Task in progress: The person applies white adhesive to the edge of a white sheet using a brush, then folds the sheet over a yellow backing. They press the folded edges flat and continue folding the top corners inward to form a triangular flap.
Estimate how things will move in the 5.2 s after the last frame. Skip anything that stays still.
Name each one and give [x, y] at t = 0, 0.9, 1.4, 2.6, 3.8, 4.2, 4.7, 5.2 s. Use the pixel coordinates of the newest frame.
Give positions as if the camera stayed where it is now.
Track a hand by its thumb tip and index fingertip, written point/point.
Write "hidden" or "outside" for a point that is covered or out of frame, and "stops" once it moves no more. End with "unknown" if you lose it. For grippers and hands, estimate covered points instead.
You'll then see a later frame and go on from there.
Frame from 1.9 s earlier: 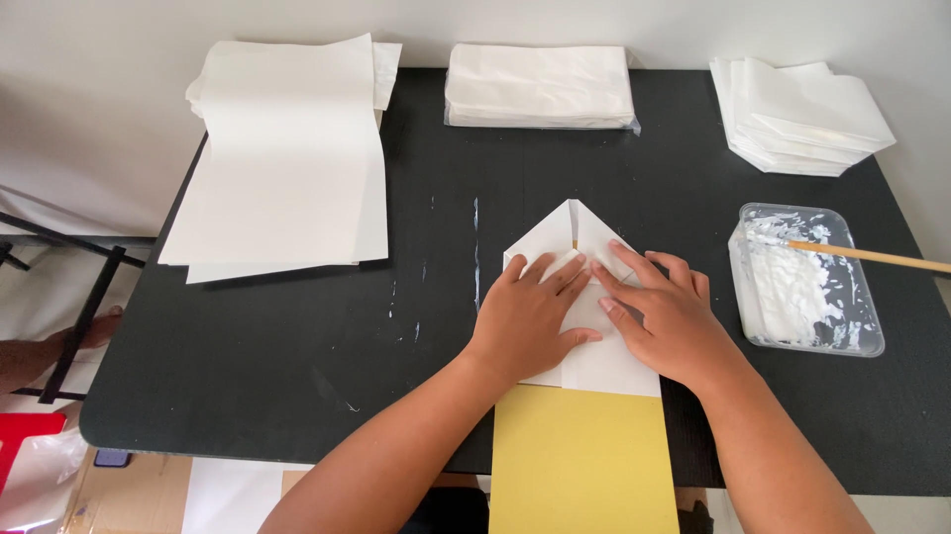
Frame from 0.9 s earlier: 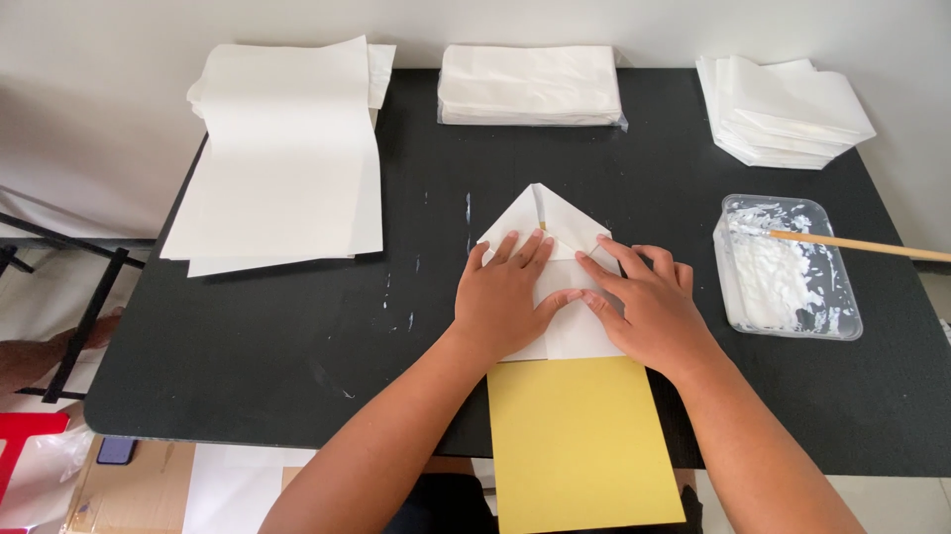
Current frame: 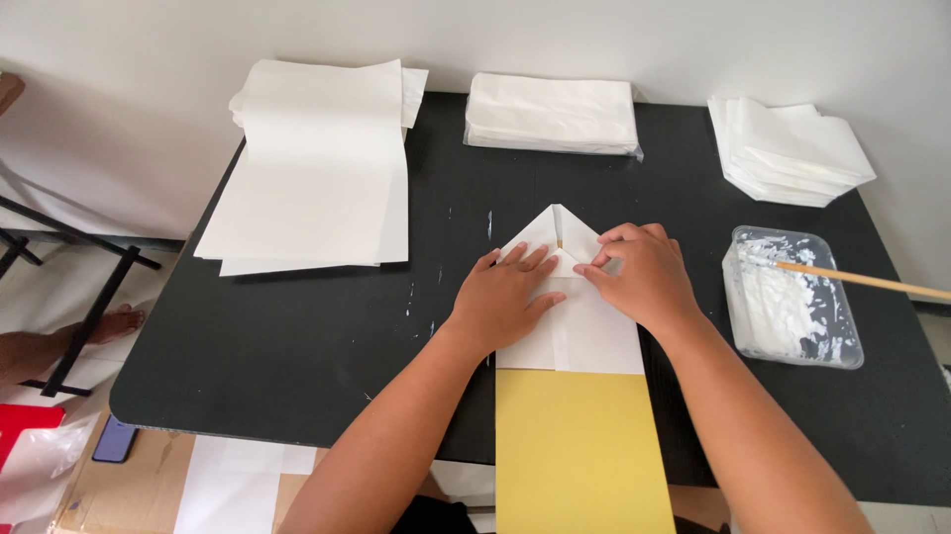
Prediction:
folded white paper sheet: [566, 297] [566, 296] [568, 294] [565, 271] stops
left hand: [560, 296]/[555, 263] [560, 289]/[556, 261] [552, 274]/[551, 259] [550, 234]/[532, 198] [577, 260]/[574, 230] [564, 260]/[565, 236] [547, 249]/[540, 244] [538, 237]/[539, 230]
right hand: [589, 273]/[595, 273] [583, 272]/[588, 253] [584, 271]/[592, 257] [590, 240]/[610, 217] [593, 258]/[604, 253] [577, 268]/[581, 255] [579, 265]/[585, 258] [593, 252]/[596, 261]

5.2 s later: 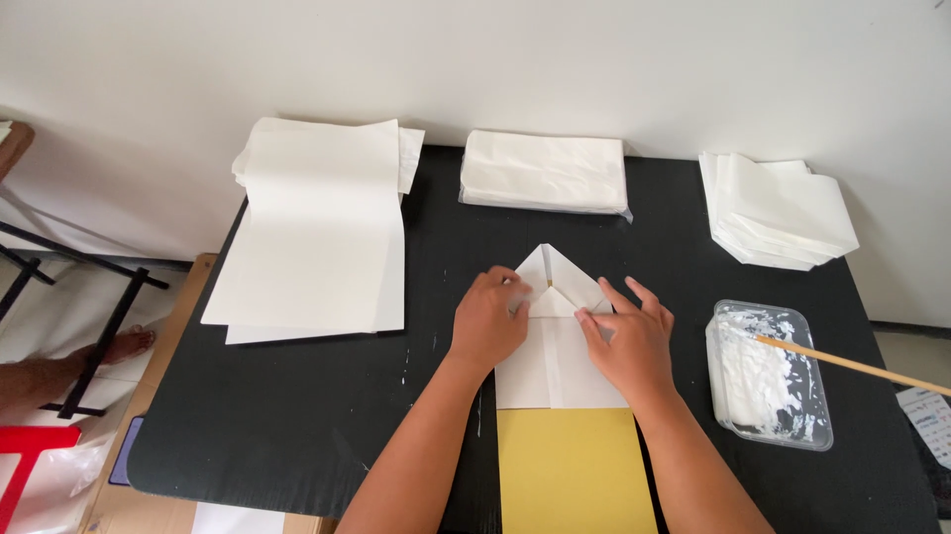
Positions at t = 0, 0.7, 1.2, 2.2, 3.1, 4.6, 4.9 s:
folded white paper sheet: [553, 331] [561, 347] [562, 349] [559, 350] stops
left hand: [527, 303]/[528, 295] [550, 275]/[544, 262] [559, 265]/[558, 263] [556, 281]/[557, 260] [546, 290]/[548, 272] [549, 295]/[557, 294] [546, 302]/[556, 300]
right hand: [580, 318]/[584, 323] [580, 314]/[589, 293] [577, 316]/[567, 302] [561, 331]/[548, 309] [560, 327]/[548, 310] [541, 358]/[555, 318] [541, 357]/[555, 320]

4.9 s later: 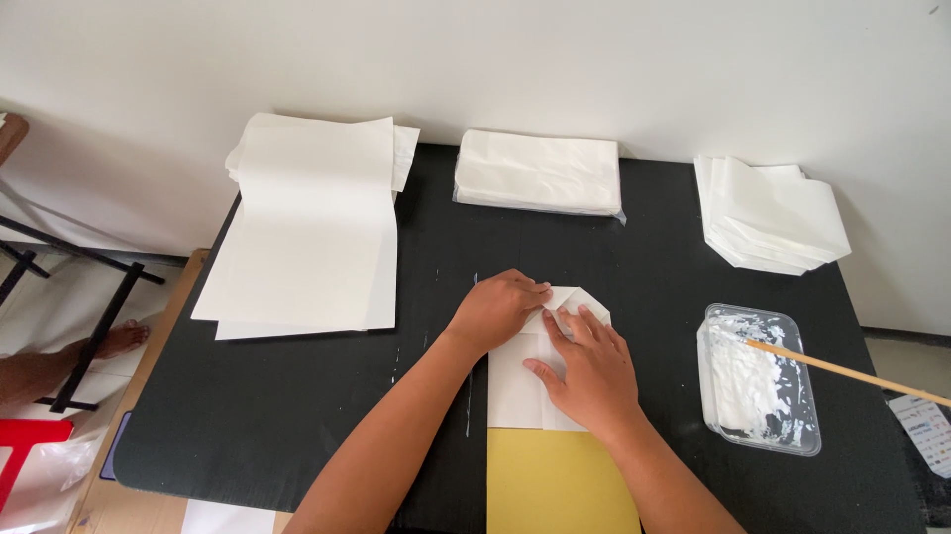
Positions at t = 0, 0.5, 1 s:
left hand: [537, 303]/[547, 301] [535, 319]/[546, 314] [545, 330]/[550, 307]
right hand: [529, 359]/[545, 322] [550, 347]/[560, 316] [550, 340]/[563, 297]

